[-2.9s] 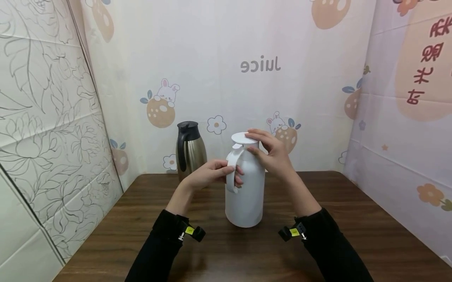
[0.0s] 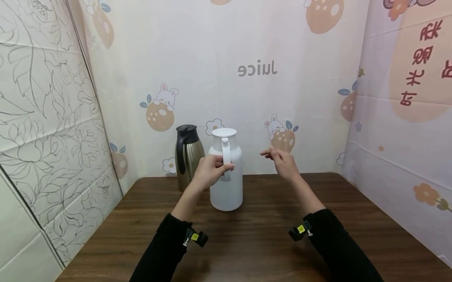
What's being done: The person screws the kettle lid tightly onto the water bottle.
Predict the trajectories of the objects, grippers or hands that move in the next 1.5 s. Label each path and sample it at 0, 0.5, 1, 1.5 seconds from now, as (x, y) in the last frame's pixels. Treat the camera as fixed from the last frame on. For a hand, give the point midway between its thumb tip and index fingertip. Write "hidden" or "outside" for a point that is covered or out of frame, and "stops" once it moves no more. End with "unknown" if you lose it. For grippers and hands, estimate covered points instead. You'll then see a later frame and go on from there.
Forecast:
white thermos kettle: (226, 172) (220, 165) (219, 162) (220, 158)
left hand: (239, 166) (230, 158) (229, 155) (229, 151)

